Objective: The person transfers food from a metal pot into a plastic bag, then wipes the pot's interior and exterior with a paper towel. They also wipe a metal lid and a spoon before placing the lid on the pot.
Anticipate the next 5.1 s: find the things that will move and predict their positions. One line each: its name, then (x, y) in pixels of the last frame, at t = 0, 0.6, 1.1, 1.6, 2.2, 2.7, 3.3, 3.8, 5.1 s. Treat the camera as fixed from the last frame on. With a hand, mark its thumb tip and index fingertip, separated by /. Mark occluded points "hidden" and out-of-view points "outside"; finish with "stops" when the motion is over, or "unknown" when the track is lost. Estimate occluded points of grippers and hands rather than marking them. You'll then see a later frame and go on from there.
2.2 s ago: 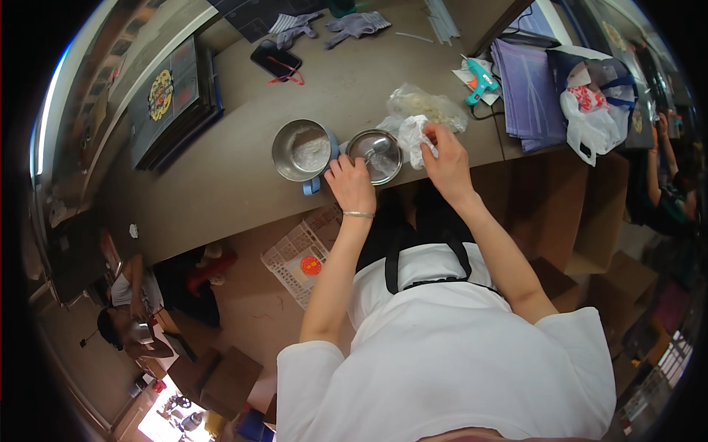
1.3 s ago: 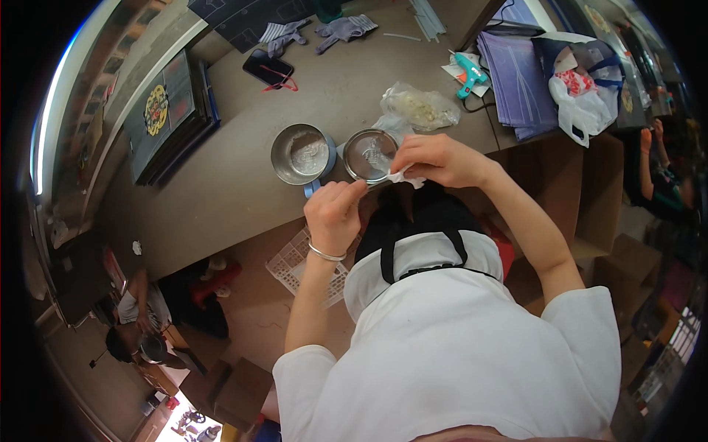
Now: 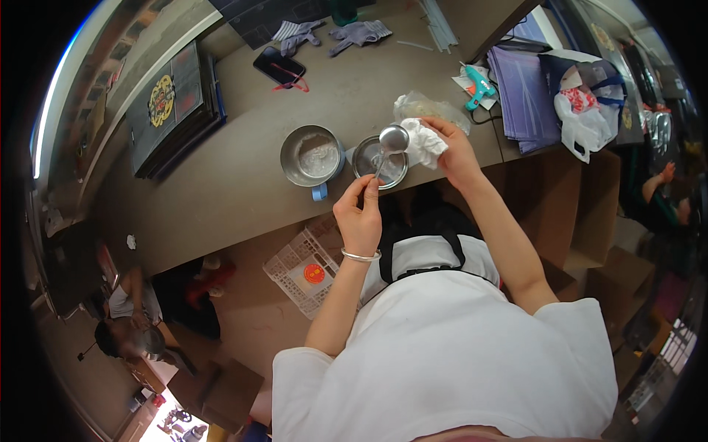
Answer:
round metal lid: (379, 162) (379, 162) (379, 162) (379, 162) (379, 162) (396, 150) (427, 158) (423, 195) (439, 179)
metal spoon: (387, 149) (343, 154) (404, 128) (352, 143) (346, 140) (348, 131) stops
white paper towel: (424, 143) (457, 124) (408, 176) (476, 201) (436, 186) (390, 140) (414, 168) (432, 190) (410, 190)
left hand: (374, 181)/(378, 180) (344, 186)/(356, 196) (406, 194)/(413, 206) (345, 172)/(349, 188) (355, 170)/(349, 175) (369, 155)/(360, 147) (381, 139)/(382, 128) (385, 156)/(391, 148) (383, 155)/(386, 144)
right hand: (419, 126)/(406, 121) (457, 115)/(443, 113) (412, 157)/(400, 163) (472, 194)/(473, 192) (440, 185)/(438, 176) (403, 154)/(398, 147) (399, 188)/(400, 182) (429, 224)/(427, 221) (416, 208)/(409, 192)

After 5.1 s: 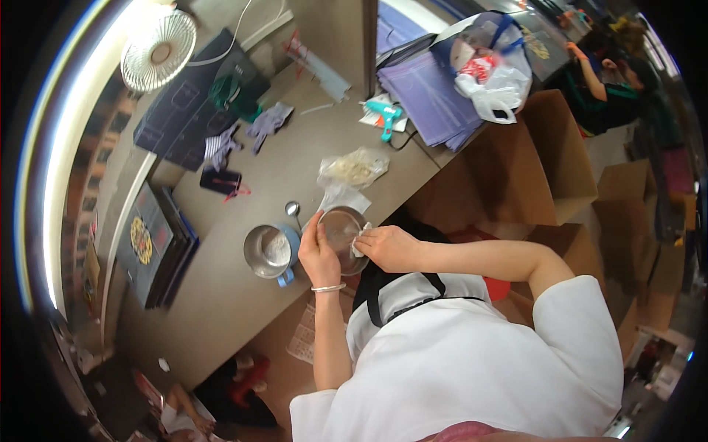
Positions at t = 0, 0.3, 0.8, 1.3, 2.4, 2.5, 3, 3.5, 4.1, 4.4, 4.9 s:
blue metal pot with handle: (270, 251) (270, 251) (270, 251) (274, 247) (290, 268) (292, 266) (289, 267) (297, 266) (296, 261) (301, 261) (298, 254)
round metal lid: (344, 239) (342, 242) (330, 224) stops
white paper towel: (360, 243) (346, 270) (361, 211) (354, 229) (286, 264) (290, 266) (314, 278) (320, 283) (292, 261) (294, 294) (314, 264)
left hand: (320, 227)/(320, 216) (318, 229)/(318, 220) (315, 235)/(305, 227) (281, 267)/(289, 273) (246, 294)/(271, 304) (246, 292)/(272, 303) (236, 294)/(266, 304) (244, 287)/(268, 299) (240, 282)/(268, 296) (239, 285)/(267, 296) (250, 273)/(269, 289)
right hand: (372, 255)/(359, 245) (356, 267)/(343, 263) (366, 202)/(358, 200) (359, 222)/(352, 216) (297, 264)/(282, 260) (299, 258)/(275, 249) (315, 257)/(297, 264) (324, 273)/(314, 273) (294, 252)/(286, 249) (308, 291)/(299, 293) (325, 254)/(319, 249)

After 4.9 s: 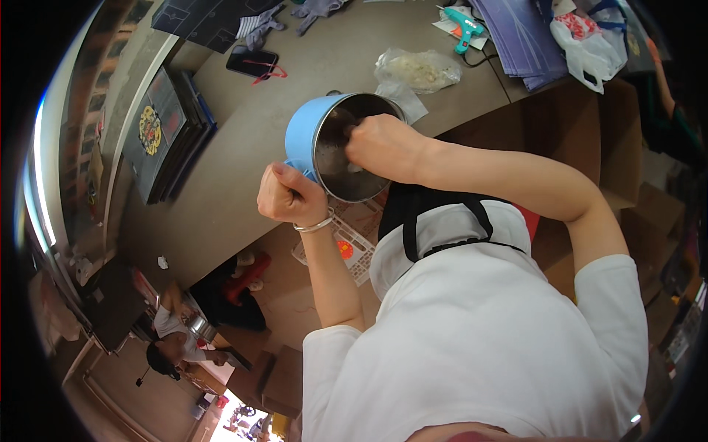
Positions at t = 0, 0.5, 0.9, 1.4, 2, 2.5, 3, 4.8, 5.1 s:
blue metal pot with handle: (345, 146) (357, 149) (359, 145) (367, 132) (295, 153) stops
white paper towel: (354, 164) (374, 175) (372, 178) (375, 156) (407, 66) (417, 66) stops
white paper towel: hidden hidden hidden hidden hidden hidden hidden (535, 36) (513, 0)
pink tissue pack: hidden hidden hidden hidden hidden hidden (597, 14) (573, 1) (567, 3)
left hand: (273, 162)/(294, 186) (290, 146)/(305, 176) (293, 137)/(306, 167) (307, 105)/(319, 132) (253, 176)/(274, 183) (264, 181)/(269, 177) (238, 182)/(243, 177) (544, 58)/(530, 42) (516, 7)/outside
right hand: (370, 154)/(363, 147) (385, 164)/(370, 167) (383, 170)/(366, 173) (380, 153)/(365, 157) (423, 67)/(415, 62) (447, 75)/(441, 72) (551, 86)/(542, 81) outside unknown

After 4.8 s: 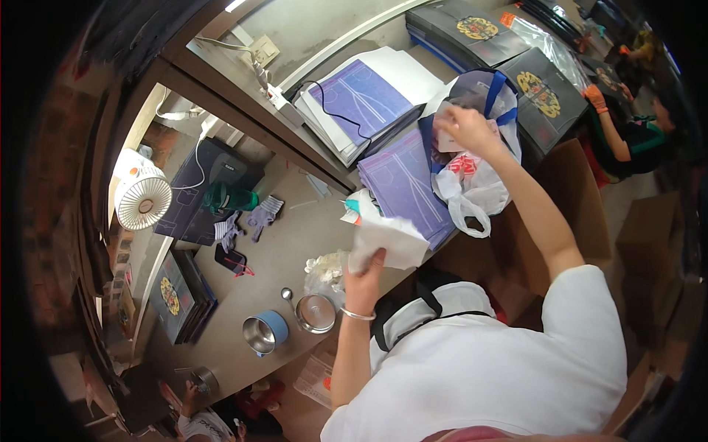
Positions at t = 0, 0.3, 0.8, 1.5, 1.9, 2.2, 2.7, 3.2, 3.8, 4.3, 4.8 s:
white paper towel: (385, 236) (352, 220) (379, 209) hidden hidden hidden outside (256, 295) (271, 385) (310, 364) (268, 350)
left hand: (390, 261)/(384, 242) (351, 232)/(356, 213) (331, 237)/(350, 207) outside outside outside outside (261, 356)/(245, 317) (268, 410)/(255, 405) (260, 348)/(257, 346) (256, 343)/(252, 342)
right hand: (441, 125)/(447, 119) (478, 72)/(473, 71) (424, 180)/(418, 156) (565, 377)/(569, 406) (565, 427)/outside (559, 429)/outside (514, 406)/outside (332, 256)/(282, 239) (260, 386)/(244, 364) (320, 357)/(293, 358) (270, 353)/(265, 346)

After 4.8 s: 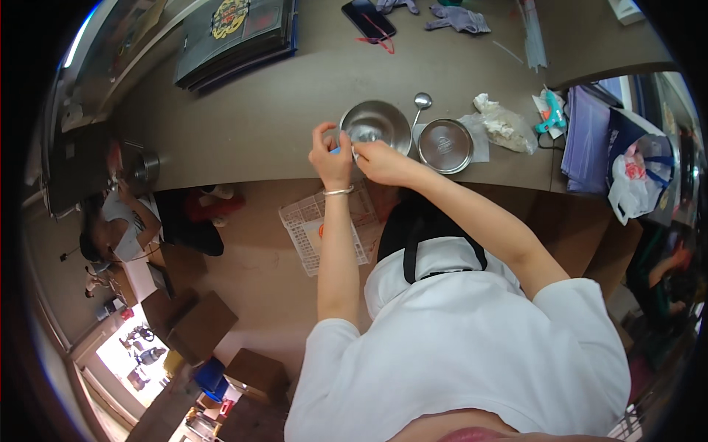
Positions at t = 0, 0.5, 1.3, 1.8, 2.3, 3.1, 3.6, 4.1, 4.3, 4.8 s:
blue metal pot with handle: (375, 130) (355, 142) (347, 143) (362, 156) (352, 137) (342, 157) (344, 157) (337, 170) (336, 168) (329, 170)
white paper towel: (357, 151) (375, 132) (366, 122) (382, 153) (343, 167) (357, 149) (334, 138) (328, 175) (346, 189) (316, 159)
left hand: (337, 133)/(332, 129) (305, 135)/(295, 128) (333, 164)/(301, 126) (338, 168)/(310, 129) (345, 166)/(289, 130) (324, 170)/(295, 140) (310, 171)/(302, 149) (307, 179)/(293, 154) (319, 185)/(287, 159) (294, 193)/(303, 169)
right hand: (361, 158)/(353, 145) (390, 174)/(375, 155) (397, 151)/(379, 130) (399, 181)/(377, 167) (363, 203)/(349, 184) (380, 178)/(359, 163) (350, 154)/(333, 135) (356, 176)/(329, 175) (363, 183)/(344, 173) (337, 163)/(319, 149)

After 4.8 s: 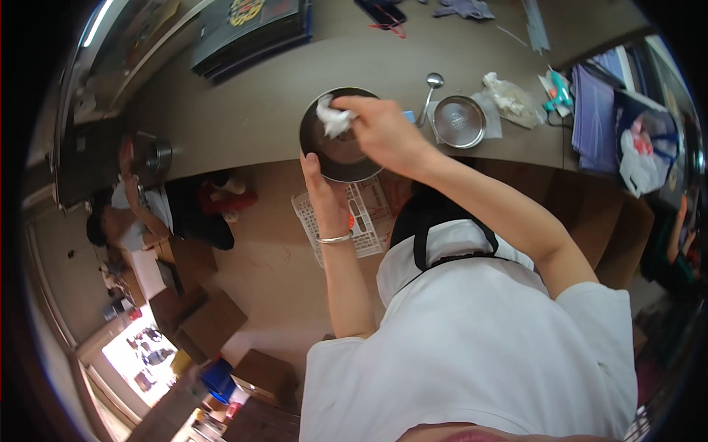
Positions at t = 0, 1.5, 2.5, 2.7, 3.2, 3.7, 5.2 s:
blue metal pot with handle: (345, 134) (356, 119) (325, 107) (338, 110) (343, 108) (360, 103) (378, 129)
white paper towel: (333, 116) (367, 99) (391, 46) (354, 78) (367, 88) (352, 135) (365, 160)
left hand: (309, 154)/(318, 135) (345, 133)/(305, 110) (356, 137)/(269, 107) (365, 140)/(285, 100) (373, 136)/(295, 98) (381, 149)/(294, 101) (380, 177)/(314, 111)
right hand: (355, 120)/(337, 107) (402, 108)/(379, 104) (403, 40)/(388, 24) (372, 82)/(365, 74) (381, 82)/(361, 78) (385, 140)/(368, 132) (396, 170)/(372, 161)

